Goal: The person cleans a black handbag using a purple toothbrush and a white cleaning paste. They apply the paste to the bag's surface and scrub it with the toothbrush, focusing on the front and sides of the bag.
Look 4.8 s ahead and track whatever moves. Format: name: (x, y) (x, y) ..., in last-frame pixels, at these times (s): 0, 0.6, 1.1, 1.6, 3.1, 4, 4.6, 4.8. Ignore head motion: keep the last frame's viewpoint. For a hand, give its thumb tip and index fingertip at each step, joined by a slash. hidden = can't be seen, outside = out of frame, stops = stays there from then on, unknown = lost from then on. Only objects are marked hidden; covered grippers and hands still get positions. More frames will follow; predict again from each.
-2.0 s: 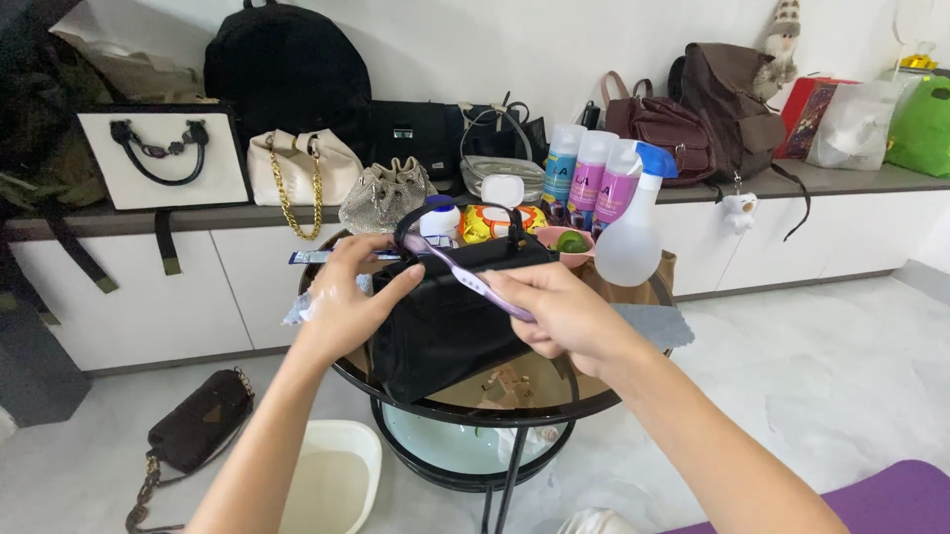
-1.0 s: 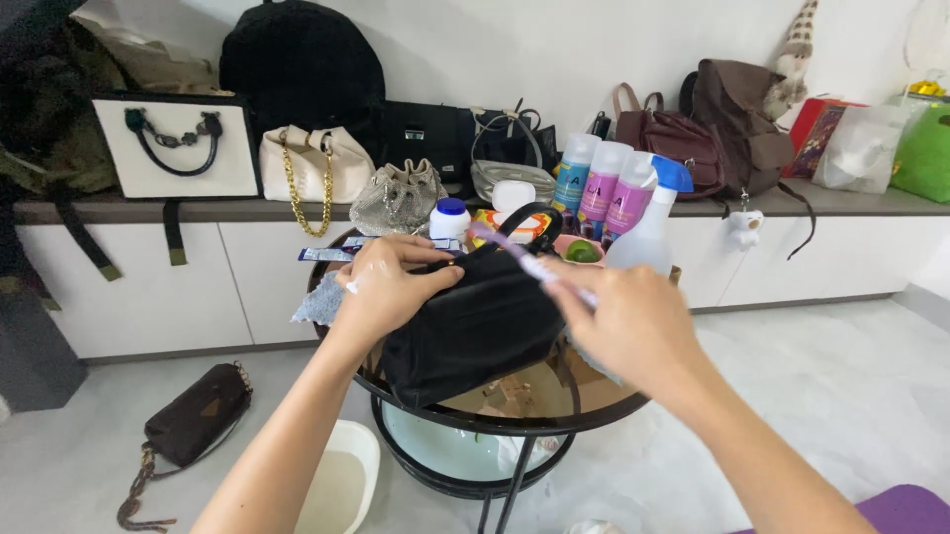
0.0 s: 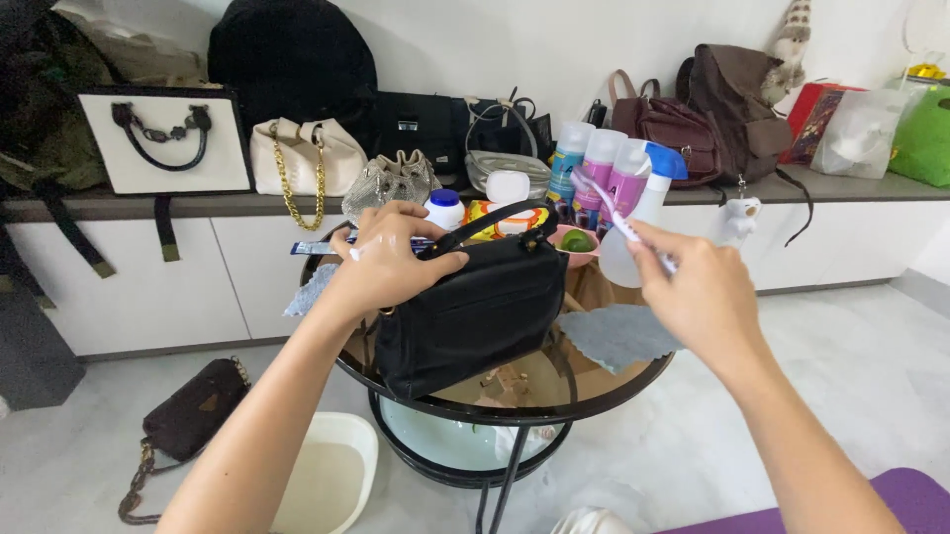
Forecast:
purple toothbrush: (623, 225) (527, 290) (557, 272) (562, 282) (468, 318) (447, 317) (526, 281) (481, 288)
left hand: (459, 259)/(447, 243) (407, 259)/(395, 257) (400, 254)/(396, 273) (403, 262)/(401, 275) (394, 270)/(393, 286) (382, 266)/(396, 277) (383, 253)/(382, 264) (379, 248)/(378, 253)
right hand: (643, 252)/(631, 228) (551, 316)/(532, 292) (575, 296)/(559, 281) (579, 304)/(567, 282) (494, 353)/(480, 324) (468, 350)/(459, 326) (548, 308)/(535, 283) (508, 319)/(481, 286)

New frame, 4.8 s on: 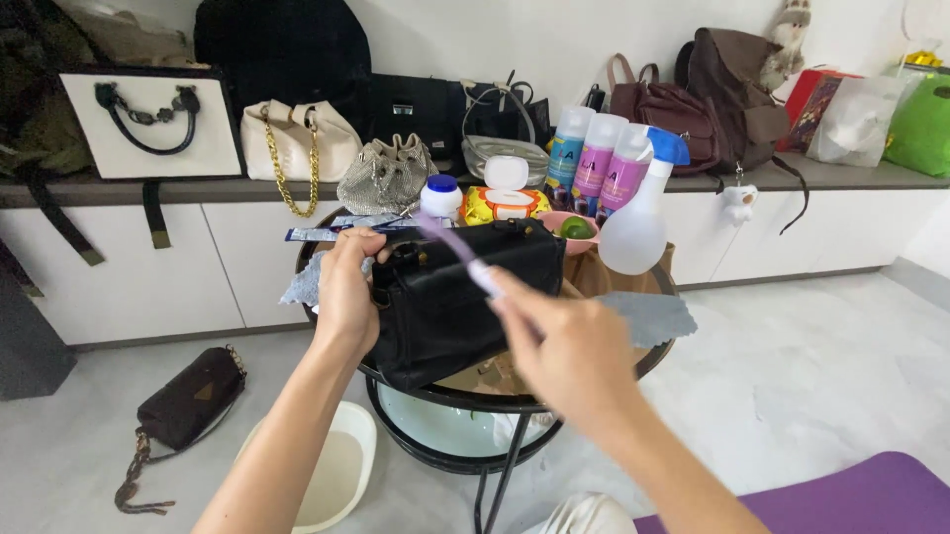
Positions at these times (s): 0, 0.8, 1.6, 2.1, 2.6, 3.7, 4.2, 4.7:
purple toothbrush: (481, 274) (541, 265) (435, 300) (425, 311) (450, 280) (460, 295) (544, 257) (536, 272)
left hand: (376, 234)/(374, 239) (354, 226)/(380, 275) (307, 238)/(379, 264) (312, 235)/(376, 280) (310, 230)/(371, 268) (312, 228)/(367, 273) (326, 232)/(377, 281) (336, 230)/(373, 280)
right hand: (509, 307)/(481, 273) (576, 293)/(555, 266) (468, 327)/(453, 294) (462, 340)/(438, 303) (480, 310)/(455, 280) (489, 324)/(466, 297) (573, 283)/(557, 261) (559, 299)/(545, 277)

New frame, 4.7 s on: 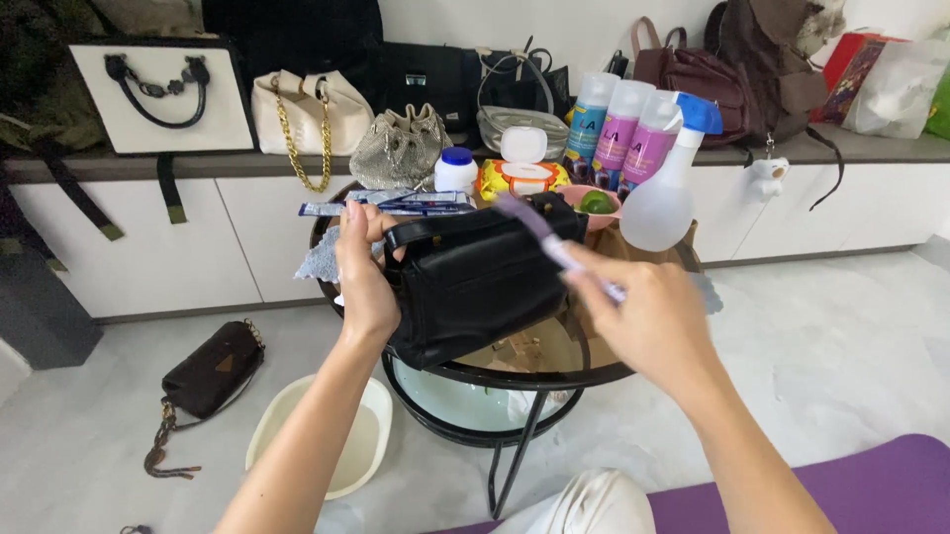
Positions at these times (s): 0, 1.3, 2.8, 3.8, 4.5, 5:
purple toothbrush: (558, 251) (541, 212) (673, 138) (632, 193) (527, 211) (573, 192)
left hand: (352, 205)/(390, 257) (455, 175)/(446, 173) (446, 206)/(441, 197) (459, 207)/(449, 195) (455, 213)/(438, 196) (463, 217)/(442, 193)
right hand: (582, 279)/(567, 255) (565, 227)/(557, 217) (702, 140)/(715, 127) (669, 198)/(666, 192) (559, 237)/(539, 204) (595, 208)/(585, 201)

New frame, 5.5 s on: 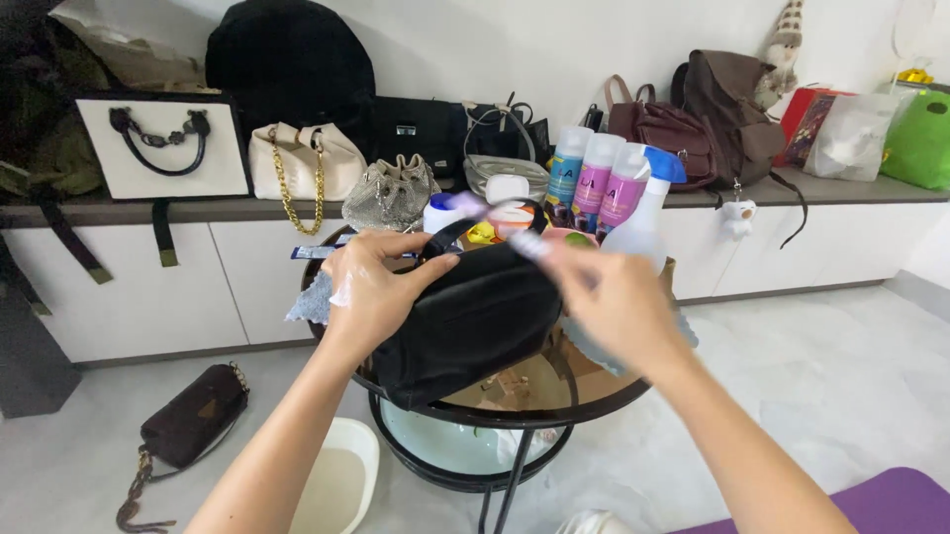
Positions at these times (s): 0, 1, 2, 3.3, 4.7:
black leather top-handle handbag: (469, 322) (464, 322) (472, 318) (468, 318) (446, 321)
purple toothbrush: (528, 245) (546, 248) (594, 264) (564, 261) (427, 278)
left hand: (448, 264)/(428, 235) (452, 265)/(427, 238) (427, 237)/(422, 234) (368, 244)/(376, 228) (385, 264)/(389, 259)
right hand: (555, 264)/(542, 251) (566, 266)/(556, 262) (616, 263)/(600, 310) (587, 267)/(561, 293) (461, 312)/(443, 271)

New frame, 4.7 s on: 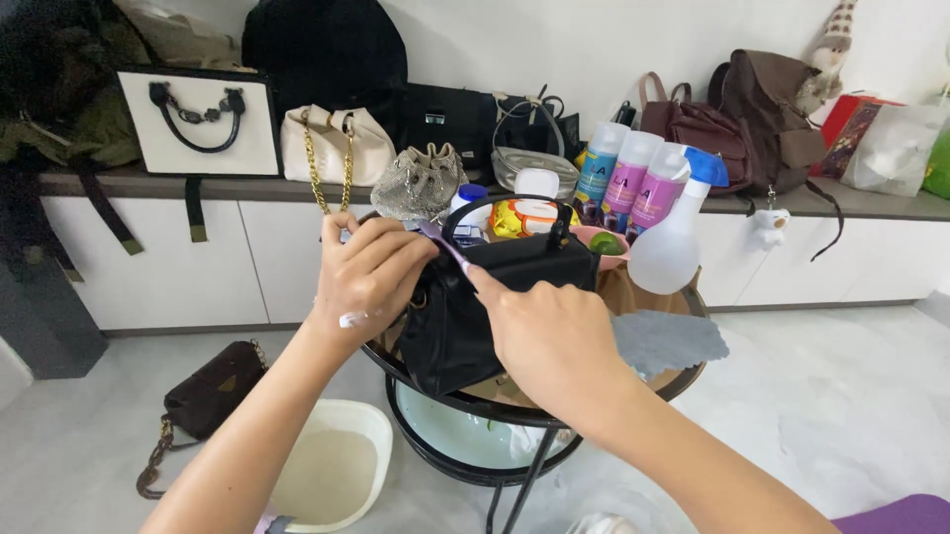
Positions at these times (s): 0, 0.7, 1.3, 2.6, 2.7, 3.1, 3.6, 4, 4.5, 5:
black leather top-handle handbag: (482, 311) (490, 311) (498, 310) (495, 314) (492, 316) (499, 314) stops
purple toothbrush: (468, 267) (490, 291) (523, 275) (488, 273) (469, 296) (555, 222) (607, 241) (638, 242) (632, 258) (623, 275)
left hand: (424, 250)/(430, 246) (423, 261)/(428, 255) (421, 260)/(431, 259) (427, 242)/(411, 149) (429, 245)/(409, 146) (439, 238)/(424, 151) (508, 202)/(509, 191) (522, 204)/(516, 193) (531, 198)/(530, 189) (527, 201)/(524, 188)
right hand: (502, 304)/(485, 260) (538, 345)/(507, 281) (562, 314)/(530, 276) (528, 308)/(499, 268) (510, 325)/(476, 290) (580, 256)/(555, 223) (628, 254)/(617, 237) (669, 253)/(661, 247) (658, 274)/(658, 274) (656, 289)/(651, 286)

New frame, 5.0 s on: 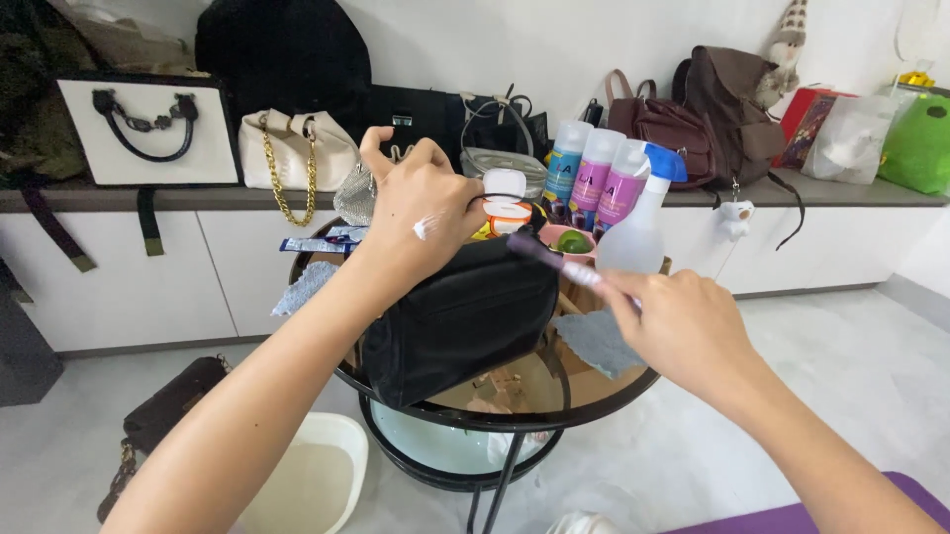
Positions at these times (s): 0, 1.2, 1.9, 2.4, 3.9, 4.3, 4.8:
purple toothbrush: (579, 273) (572, 257) (580, 267) (574, 263) (555, 242) (585, 270) (573, 276)
left hand: (479, 201)/(476, 189) (472, 205)/(471, 201) (474, 212)/(472, 209) (459, 210)/(465, 216) (470, 262)/(466, 254) (449, 252)/(442, 245) (420, 270)/(419, 263)
right hand: (610, 286)/(607, 283) (599, 263)/(625, 289) (609, 274)/(619, 291) (601, 276)/(603, 306) (574, 254)/(574, 283) (613, 277)/(602, 300) (593, 285)/(595, 323)

